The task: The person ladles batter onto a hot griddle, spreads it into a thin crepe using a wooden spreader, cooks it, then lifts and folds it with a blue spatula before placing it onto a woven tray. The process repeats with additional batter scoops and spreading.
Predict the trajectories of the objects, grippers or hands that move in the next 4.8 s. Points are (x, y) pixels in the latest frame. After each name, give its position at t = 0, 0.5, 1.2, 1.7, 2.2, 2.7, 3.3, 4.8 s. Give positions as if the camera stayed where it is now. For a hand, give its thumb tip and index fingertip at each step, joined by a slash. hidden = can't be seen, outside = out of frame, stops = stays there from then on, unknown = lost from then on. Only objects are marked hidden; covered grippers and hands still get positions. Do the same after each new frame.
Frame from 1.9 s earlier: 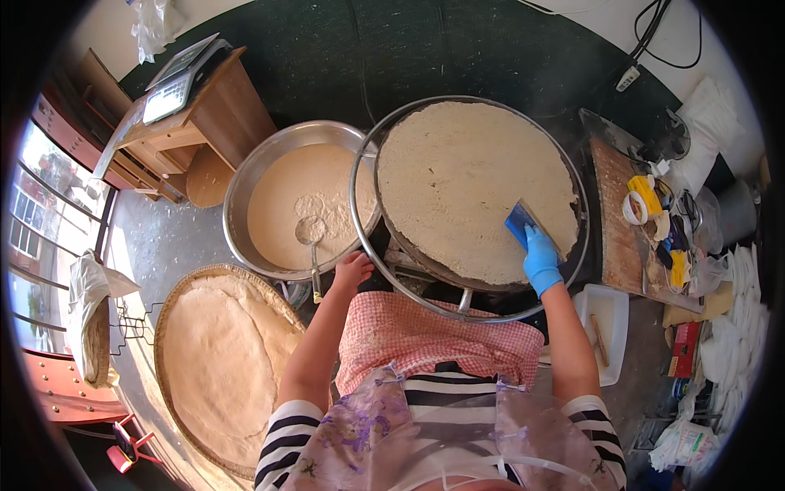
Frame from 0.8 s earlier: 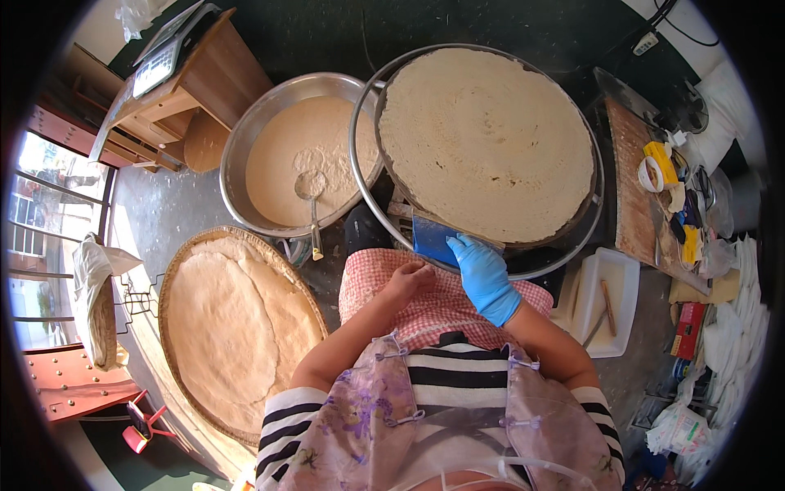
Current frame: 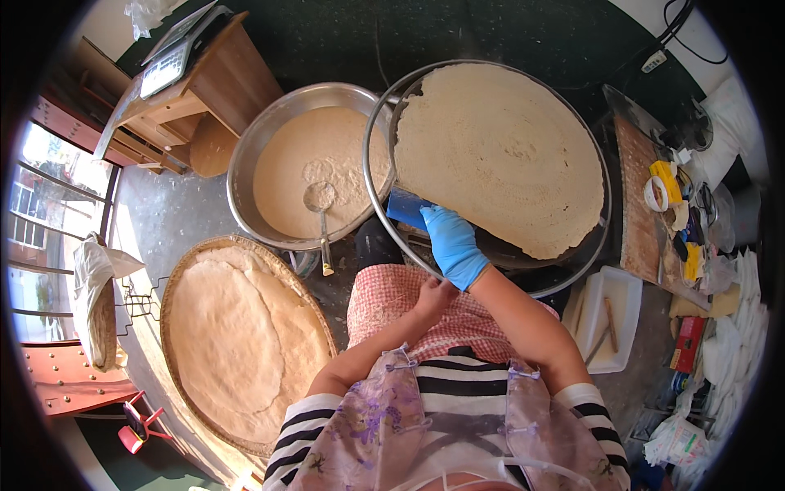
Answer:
blue scraper spatula: (410, 207) (405, 194) (401, 173) (409, 160) (432, 142) (462, 122) hidden (597, 223)
large cooked crepe: (499, 157) (498, 159) (501, 146) (505, 142) (508, 138) (523, 133) (511, 130) (299, 247)
left hand: (448, 270)/(451, 272) (424, 255)/(429, 260) (437, 266)/(442, 272) (449, 280)/(454, 287) (375, 255)/(382, 260) (381, 265)/(388, 267) (383, 266)/(385, 260) (169, 222)/(181, 199)
right hand: (429, 219)/(429, 214) (423, 207)/(423, 203) (420, 182)/(421, 182) (427, 167)/(429, 166) (450, 144)/(456, 137) (480, 122)/(481, 118) (531, 162)/(535, 153) (600, 245)/(604, 235)

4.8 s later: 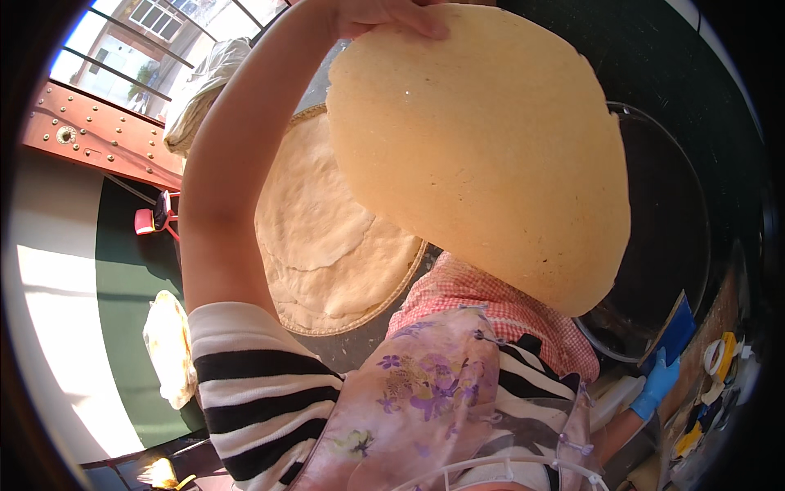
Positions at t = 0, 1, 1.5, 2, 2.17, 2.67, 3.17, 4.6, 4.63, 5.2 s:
blue scraper spatula: (673, 331) (661, 314) (655, 326) (654, 330) (653, 333) (653, 333) (655, 334) (689, 365) (685, 375) (675, 396)
large cooked crepe: (485, 153) (336, 227) (330, 223) (333, 225) (331, 225) (329, 222) (348, 222) (339, 202) stops
metal ladle: (482, 156) (482, 156) (482, 156) (482, 156) (482, 156) (482, 156) (482, 156) (477, 156) (479, 157) (465, 154)
left hand: (437, 35)/(448, 33) (257, 253)/(241, 262) (403, 237)/(380, 212) (395, 249)/(387, 220) (390, 242)/(384, 218) (379, 234)/(375, 233) (417, 240)/(397, 219) (460, 181)/(456, 181) (460, 177)/(458, 180) (449, 172)/(444, 177)
right hand: (664, 349)/(670, 346) (656, 333)/(666, 325) (647, 344)/(657, 340) (644, 348)/(654, 347) (643, 350)/(653, 349) (642, 351)/(652, 350) (644, 352)/(653, 351) (689, 362)/(689, 366) (687, 376)/(684, 380) (618, 432)/(617, 440)

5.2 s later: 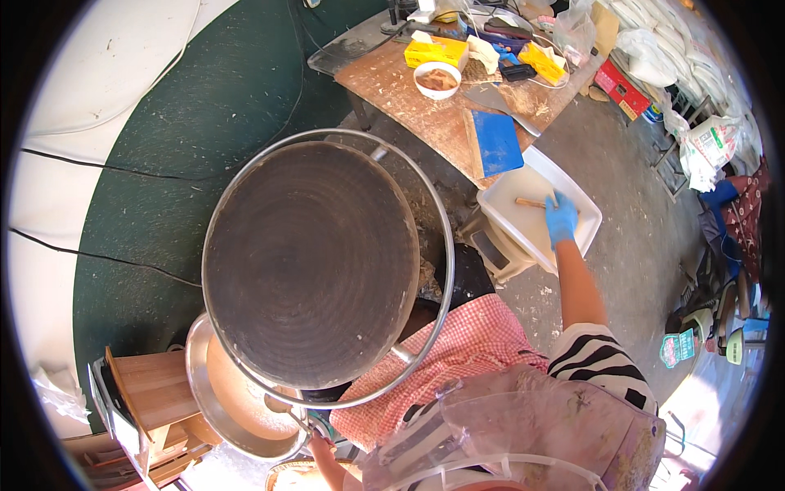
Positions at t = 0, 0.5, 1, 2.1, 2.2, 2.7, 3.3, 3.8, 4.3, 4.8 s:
metal ladle: (292, 415) (292, 409) (268, 405) (273, 392) (276, 388) (289, 388) (262, 408) (262, 418) (208, 414) (245, 347)
wooden T-shaped spreader with metal handle: (535, 204) (557, 205) (536, 221) (546, 223) (545, 223) (556, 216) (571, 219) (548, 209) (481, 199) (460, 186)
left hand: (311, 428)/(316, 429) (318, 422)/(319, 421) (305, 431)/(299, 431) (292, 402)/(297, 405) (296, 398)/(303, 400) (301, 408)/(304, 399) (280, 435)/(283, 427) (278, 443)/(281, 435) (230, 450)/(235, 441) (296, 394)/(277, 390)
right hand: (547, 197)/(556, 189) (553, 238)/(560, 223) (536, 242)/(538, 231) (542, 245)/(545, 238) (541, 245)/(544, 238) (550, 244)/(555, 237) (546, 239)/(546, 238) (517, 227)/(513, 226) (456, 243)/(452, 231) (447, 230)/(443, 216)

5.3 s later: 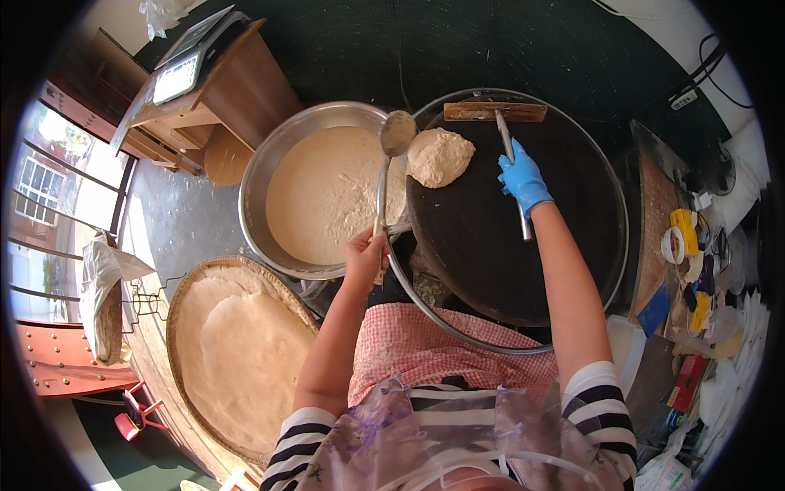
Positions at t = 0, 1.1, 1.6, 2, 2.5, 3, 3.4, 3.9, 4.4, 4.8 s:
metal ladle: (386, 174) (320, 221) (330, 252) stops
wooden T-shaped spreader with metal handle: (503, 133) (491, 209) (514, 252) (522, 259) (521, 255) (521, 255) (508, 250) (521, 259) stops
left hand: (384, 231)/(389, 233) (331, 287)/(336, 281) (410, 296)/(397, 290) (435, 304)/(436, 309) (408, 281)/(413, 285) (416, 282)/(420, 289) (411, 285)/(420, 289) (418, 283)/(421, 291) (422, 305)/(430, 307) (414, 280)/(419, 289)
right hand: (503, 159)/(512, 138) (510, 250)/(510, 220) (540, 296)/(534, 262) (548, 308)/(542, 274) (542, 301)/(538, 270) (538, 299)/(536, 263) (526, 298)/(525, 262) (538, 306)/(538, 271) (535, 296)/(532, 264) (537, 298)/(536, 265)

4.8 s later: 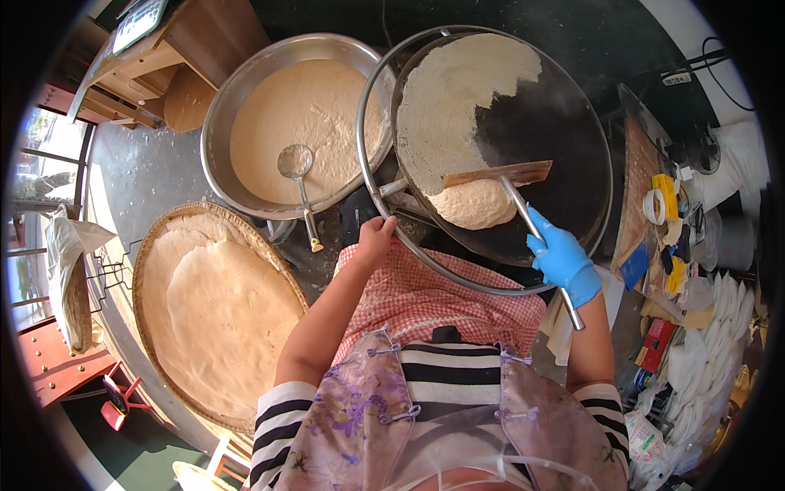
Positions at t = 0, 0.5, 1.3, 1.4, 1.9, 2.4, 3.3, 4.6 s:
wooden T-shaped spreader with metal handle: (513, 194) (508, 176) (509, 192) (497, 168) (475, 159) (474, 177) (487, 181) (482, 168)
left hand: (393, 217)/(398, 226) (405, 242)/(411, 246) (399, 241)/(407, 243) (415, 245)/(421, 251) (381, 200)/(388, 208) (399, 228)/(407, 234) (401, 227)/(405, 234) (373, 203)/(379, 207)
right hand: (530, 238)/(528, 204) (523, 222)/(523, 191) (526, 237)/(526, 201) (510, 207)/(509, 177) (494, 199)/(490, 167) (499, 222)/(494, 186) (512, 230)/(507, 194) (508, 215)/(501, 183)

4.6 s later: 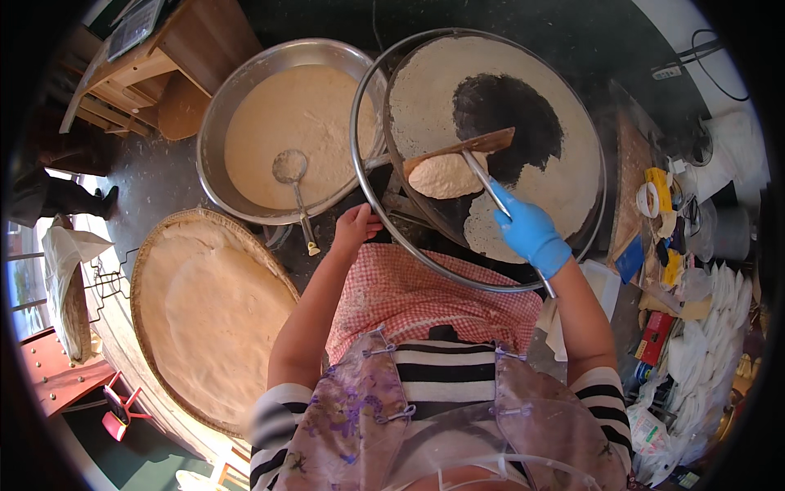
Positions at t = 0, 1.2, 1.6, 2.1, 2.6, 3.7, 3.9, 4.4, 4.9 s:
wooden T-shaped spreader with metal handle: (475, 168) (491, 107) (495, 109) (513, 134) (521, 137) (509, 142) (504, 127) (496, 130) (505, 147)
left hand: (367, 206)/(373, 209) (392, 232)/(395, 231) (362, 197)/(369, 201) (388, 239)/(398, 248) (385, 218)/(388, 224) (362, 210)/(373, 215) (392, 246)/(403, 251) (351, 182)/(361, 192) (385, 234)/(394, 236)
right hand: (502, 214)/(494, 182) (548, 129)/(526, 112) (530, 143)/(521, 127) (540, 168)/(533, 151) (541, 168)/(534, 148) (539, 175)/(528, 156) (536, 165)/(527, 144) (536, 168)/(526, 147) (539, 184)/(528, 165)

